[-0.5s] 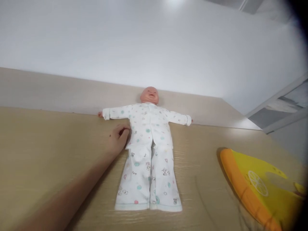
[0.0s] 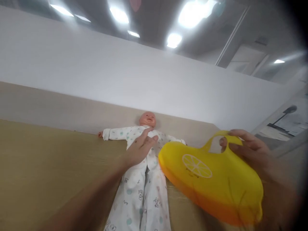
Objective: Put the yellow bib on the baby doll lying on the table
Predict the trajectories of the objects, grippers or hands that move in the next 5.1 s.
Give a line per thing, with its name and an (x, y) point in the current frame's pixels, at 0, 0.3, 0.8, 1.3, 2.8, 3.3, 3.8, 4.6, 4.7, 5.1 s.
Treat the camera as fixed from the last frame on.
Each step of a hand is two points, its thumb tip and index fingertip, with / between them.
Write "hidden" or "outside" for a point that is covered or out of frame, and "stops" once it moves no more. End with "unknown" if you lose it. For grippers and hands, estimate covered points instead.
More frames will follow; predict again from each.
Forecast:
yellow bib with orange pocket: (212, 176) (199, 171) (134, 155) (147, 142) (147, 135) (145, 135) (147, 138) stops
left hand: (154, 137)/(154, 131) (153, 140)/(160, 136) (135, 124)/(131, 127) (128, 119)/(131, 114) (135, 121)/(137, 114) (138, 123)/(138, 120) (139, 123)/(140, 124) (136, 122)/(137, 123) stops
right hand: (228, 145)/(229, 136) (197, 131)/(198, 124) (185, 135)/(181, 124) (171, 130)/(173, 121) (164, 126)/(163, 116) (159, 129)/(158, 124) (159, 131)/(156, 128) (159, 128)/(156, 124) (160, 126)/(158, 120) (161, 127)/(157, 123)

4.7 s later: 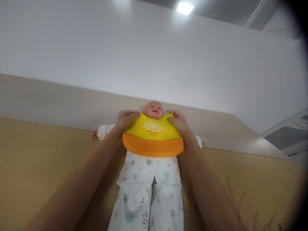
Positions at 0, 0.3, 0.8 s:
right hand: (170, 120)/(167, 112) (170, 121)/(165, 115) (162, 122)/(164, 123)

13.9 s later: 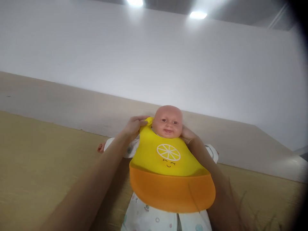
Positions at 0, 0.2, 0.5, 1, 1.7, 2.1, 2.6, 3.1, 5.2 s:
yellow bib with orange pocket: (170, 169) (169, 168) (168, 166) (168, 166) (168, 165) (167, 165) (166, 162) stops
baby doll in white pajamas: hidden (167, 173) (165, 172) (166, 172) (164, 173) (164, 174) (161, 181) stops
left hand: (150, 123)/(153, 119) (150, 124)/(154, 119) (150, 123)/(155, 118) (151, 120)/(158, 119) (139, 114)/(157, 122) (141, 115)/(156, 122) (140, 118)/(143, 120) unknown

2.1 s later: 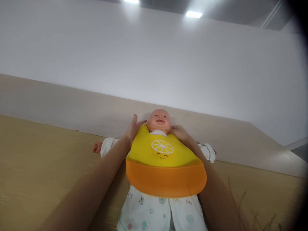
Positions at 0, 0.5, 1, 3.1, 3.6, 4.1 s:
baby doll in white pajamas: (162, 172) (159, 178) stops
left hand: (138, 114)/(153, 120) (137, 116)/(140, 119) unknown
right hand: (168, 133)/(166, 133) (177, 132)/(175, 136) (194, 160)/(189, 145) unknown

